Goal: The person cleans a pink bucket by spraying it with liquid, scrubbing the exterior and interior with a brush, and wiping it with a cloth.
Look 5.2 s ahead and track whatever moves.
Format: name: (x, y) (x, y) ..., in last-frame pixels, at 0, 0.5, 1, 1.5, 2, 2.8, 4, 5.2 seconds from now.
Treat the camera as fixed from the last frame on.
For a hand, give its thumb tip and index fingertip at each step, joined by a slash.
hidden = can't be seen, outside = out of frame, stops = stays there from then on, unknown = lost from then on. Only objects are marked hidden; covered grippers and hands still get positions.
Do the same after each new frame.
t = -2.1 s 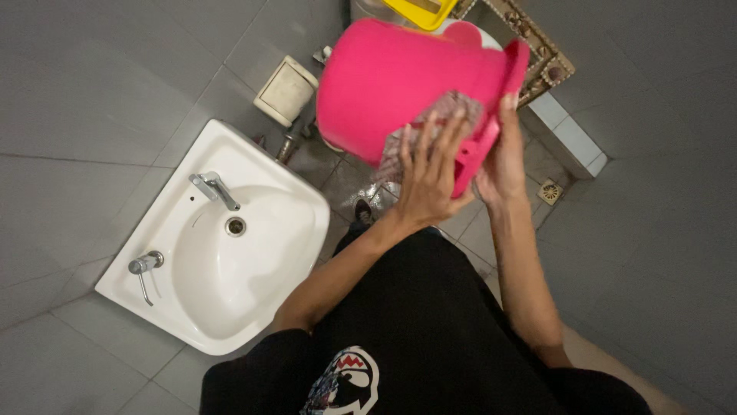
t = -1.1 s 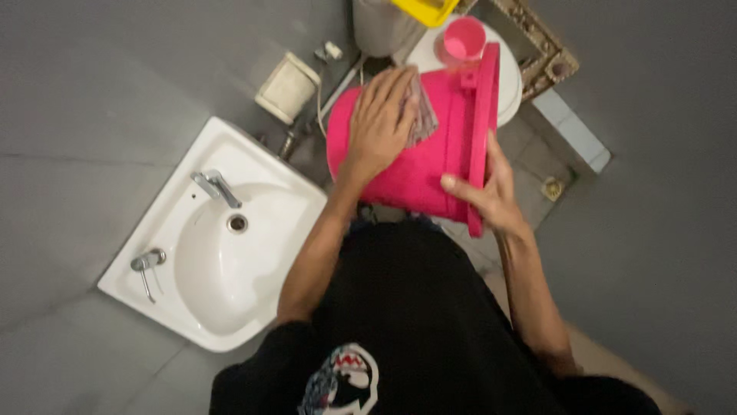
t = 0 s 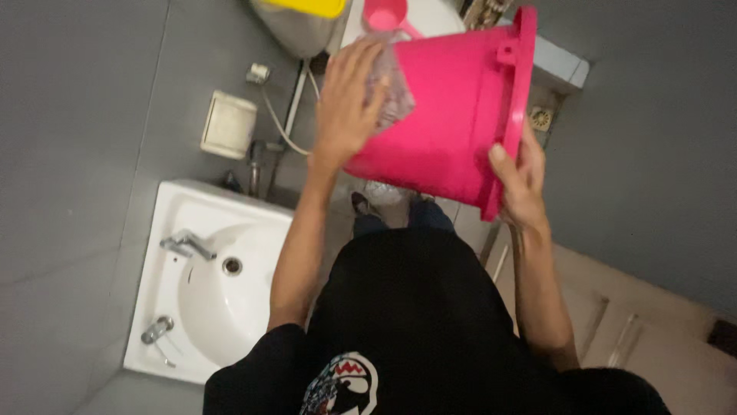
pink plastic bucket: (443, 115) (519, 99) (568, 81) (570, 68) (585, 55) (598, 47) (618, 94) (479, 140)
striped cloth: (382, 83) (539, 92) (598, 95) (616, 52) (601, 51) (580, 41) (622, 99) (493, 127)
left hand: (389, 76)/(379, 42) (546, 110)/(556, 64) (605, 133)/(632, 82) (635, 81)/(660, 23) (602, 73)/(623, 12) (587, 73)/(607, 18) (632, 119)/(636, 69) (505, 150)/(500, 107)
right hand: (493, 145)/(499, 99) (590, 130)/(594, 86) (676, 86)/(648, 61) (693, 66)/(667, 40) (709, 40)/(687, 11) (736, 46)/(699, 25) (702, 106)/(723, 54) (546, 152)/(550, 105)

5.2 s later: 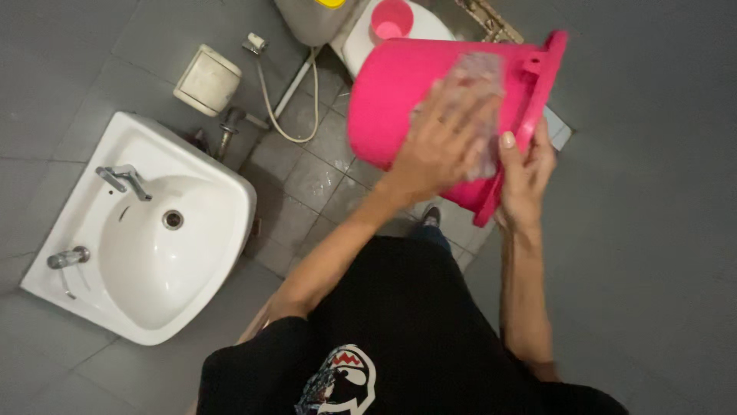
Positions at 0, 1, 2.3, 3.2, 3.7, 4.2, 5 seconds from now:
pink plastic bucket: (454, 118) (447, 147) (454, 170) (466, 165) (470, 157) (461, 171) (491, 171)
striped cloth: (470, 113) (494, 152) (382, 115) (467, 144) (501, 191) (476, 154) (464, 159)
left hand: (474, 138)/(481, 96) (502, 191)/(520, 154) (393, 103)/(389, 77) (472, 161)/(482, 120) (498, 230)/(517, 189) (478, 188)/(488, 142) (482, 203)/(490, 159)
right hand: (508, 142)/(523, 105) (531, 153)/(516, 135) (531, 169)/(521, 143) (535, 176)/(513, 162) (561, 157)/(518, 139) (548, 176)/(520, 159) (591, 168)/(562, 143)

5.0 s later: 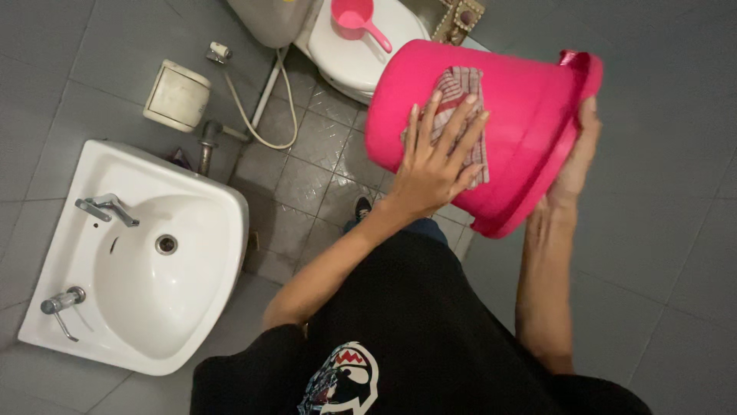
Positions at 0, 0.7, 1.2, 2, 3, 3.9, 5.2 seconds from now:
pink plastic bucket: (484, 129) (439, 124) (450, 126) (520, 115) (446, 142) (443, 137) (508, 102)
striped cloth: (454, 122) (433, 87) (454, 124) (418, 75) (453, 97) (442, 92) (501, 155)
left hand: (480, 165)/(481, 117) (449, 100)/(448, 59) (464, 155)/(465, 109) (418, 97)/(414, 46) (475, 108)/(475, 72) (456, 75)/(457, 56) (501, 195)/(524, 165)
right hand: (588, 107)/(553, 86) (447, 198)/(457, 130) (524, 140)/(517, 106) (597, 144)/(591, 106) (520, 139)/(512, 113) (485, 195)/(492, 134) (581, 146)/(571, 115)

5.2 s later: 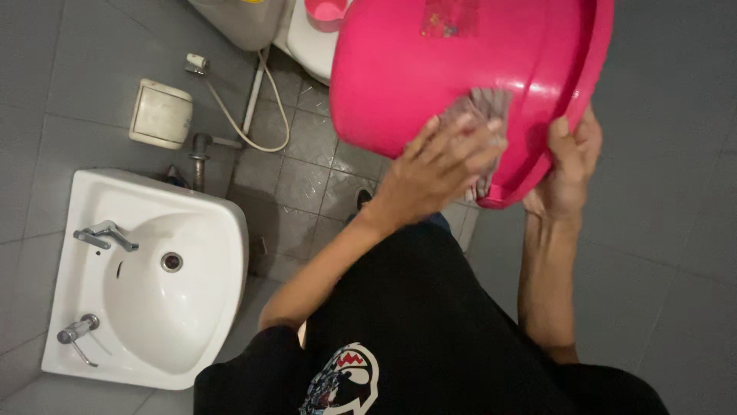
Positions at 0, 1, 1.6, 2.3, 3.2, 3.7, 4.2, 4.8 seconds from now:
pink plastic bucket: (472, 81) (451, 105) (410, 136) (473, 108) (420, 107) (422, 135) (434, 122) (437, 115)
striped cloth: (477, 136) (470, 89) (448, 80) (392, 78) (424, 78) (441, 111) (441, 89) (469, 93)
left hand: (484, 176)/(500, 144) (490, 123)/(491, 73) (460, 64)/(454, 35) (402, 72)/(403, 46) (447, 101)/(449, 60) (461, 137)/(465, 97) (458, 108)/(460, 69) (491, 86)/(493, 45)
right hand: (552, 118)/(540, 85) (533, 106)/(521, 73) (480, 147)/(478, 107) (546, 112)/(532, 97) (454, 186)/(459, 97) (472, 148)/(485, 86) (503, 119)/(512, 78) (521, 104)/(515, 73)

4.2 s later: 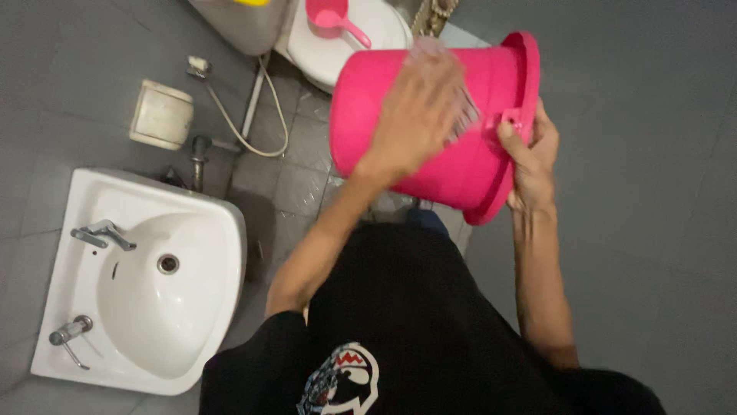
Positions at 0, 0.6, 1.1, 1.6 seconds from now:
pink plastic bucket: (435, 124) (438, 118) (456, 94) (454, 94)
striped cloth: (442, 92) (470, 96) (484, 146) (487, 140)
left hand: (458, 111)/(461, 73) (491, 90)/(492, 50) (486, 170)/(514, 150) (491, 176)/(510, 154)
right hand: (503, 121)/(511, 82) (520, 106)/(515, 77) (556, 83)/(536, 72) (553, 85)/(530, 84)

